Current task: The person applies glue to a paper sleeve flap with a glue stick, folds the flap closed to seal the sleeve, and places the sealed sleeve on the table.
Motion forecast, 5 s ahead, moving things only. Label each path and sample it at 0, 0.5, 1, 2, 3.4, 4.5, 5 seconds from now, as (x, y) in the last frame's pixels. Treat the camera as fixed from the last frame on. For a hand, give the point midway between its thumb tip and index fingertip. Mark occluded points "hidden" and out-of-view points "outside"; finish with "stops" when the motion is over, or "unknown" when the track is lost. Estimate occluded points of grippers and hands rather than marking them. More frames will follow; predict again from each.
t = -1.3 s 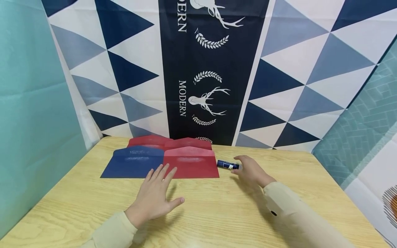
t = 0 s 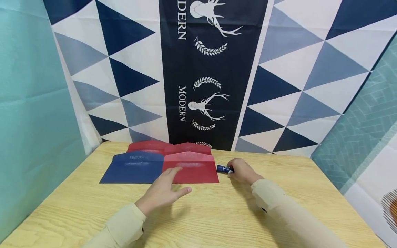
blue and white glue stick: (230, 170) (228, 172) (220, 176) (213, 192) (214, 199) stops
dark blue glue stick cap: (220, 169) (220, 170) (211, 173) (201, 187) (201, 195) (201, 198) (200, 198)
left hand: (193, 178) (193, 177) (198, 179) (207, 184) (210, 198) (209, 200) (209, 201)
right hand: (235, 172) (234, 174) (225, 180) (217, 196) (218, 202) (216, 203) (215, 204)

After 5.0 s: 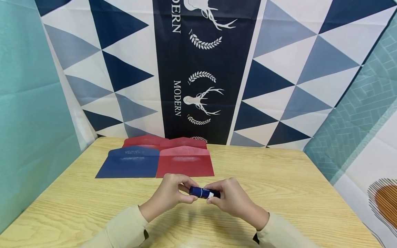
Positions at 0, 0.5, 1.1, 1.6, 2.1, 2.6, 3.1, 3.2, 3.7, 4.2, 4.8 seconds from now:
blue and white glue stick: (210, 194) (209, 193) (207, 186) (211, 190) (209, 187) (213, 191) (213, 195) (213, 195) (211, 193) (208, 190) (214, 194)
left hand: (204, 194) (202, 193) (202, 186) (202, 190) (201, 186) (206, 190) (207, 196) stops
right hand: (210, 196) (209, 195) (213, 187) (213, 192) (212, 188) (214, 193) (213, 198) (213, 197) (213, 195) (213, 191) (214, 197)

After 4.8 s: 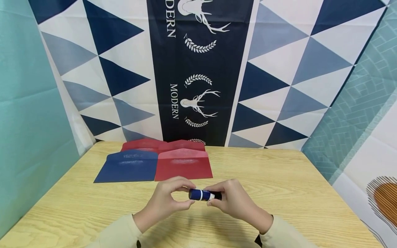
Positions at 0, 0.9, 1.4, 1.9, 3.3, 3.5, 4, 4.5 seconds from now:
blue and white glue stick: (211, 196) (207, 195) (205, 191) (210, 192) (201, 195) (202, 193) (201, 191) (211, 192)
dark blue glue stick cap: (195, 195) (190, 194) (191, 192) (194, 192) (185, 195) (187, 194) (183, 191) (156, 193)
left hand: (201, 195) (198, 195) (198, 191) (201, 192) (193, 193) (194, 193) (189, 191) (166, 196)
right hand: (211, 198) (208, 197) (210, 193) (212, 194) (206, 196) (208, 195) (209, 191) (219, 193)

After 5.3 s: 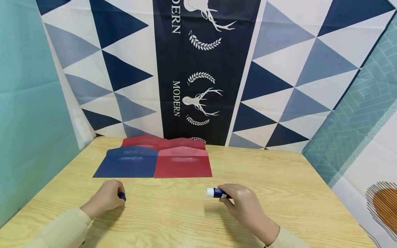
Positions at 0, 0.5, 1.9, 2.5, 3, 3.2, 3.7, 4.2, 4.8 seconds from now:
blue and white glue stick: (217, 193) (217, 192) (206, 190) (204, 190) (203, 191) (203, 191) (203, 187) (205, 181) (204, 182)
dark blue glue stick cap: (122, 196) (121, 202) (116, 202) stops
left hand: (129, 201) (127, 204) (205, 189) (201, 190) (209, 191) (210, 193) (210, 192) (213, 183) (213, 184)
right hand: (226, 194) (226, 193) (213, 194) (218, 189) (216, 189) (215, 190) (213, 182) (212, 173) (212, 174)

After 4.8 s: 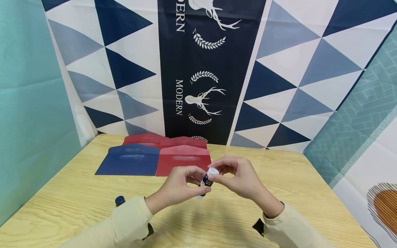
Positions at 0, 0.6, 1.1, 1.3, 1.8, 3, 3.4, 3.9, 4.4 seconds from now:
blue and white glue stick: (207, 181) (205, 197) (205, 186) (205, 188) (199, 205) (202, 196) (200, 187) (202, 195) (200, 201)
left hand: (216, 184) (214, 196) (213, 192) (214, 193) (207, 205) (211, 200) (210, 191) (212, 197) (211, 200)
right hand: (216, 174) (216, 186) (214, 181) (214, 184) (211, 198) (212, 193) (213, 183) (213, 186) (214, 191)

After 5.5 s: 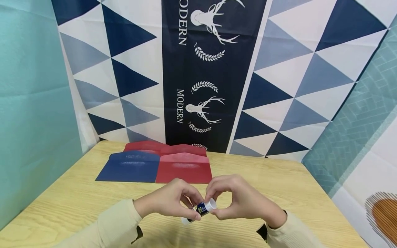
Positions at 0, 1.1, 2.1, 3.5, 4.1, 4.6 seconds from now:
blue and white glue stick: (200, 210) (197, 211) (203, 190) (198, 200) (197, 205) (203, 192)
left hand: (208, 213) (205, 213) (204, 190) (204, 203) (207, 206) (208, 196)
right hand: (214, 207) (213, 204) (216, 190) (213, 197) (212, 198) (217, 189)

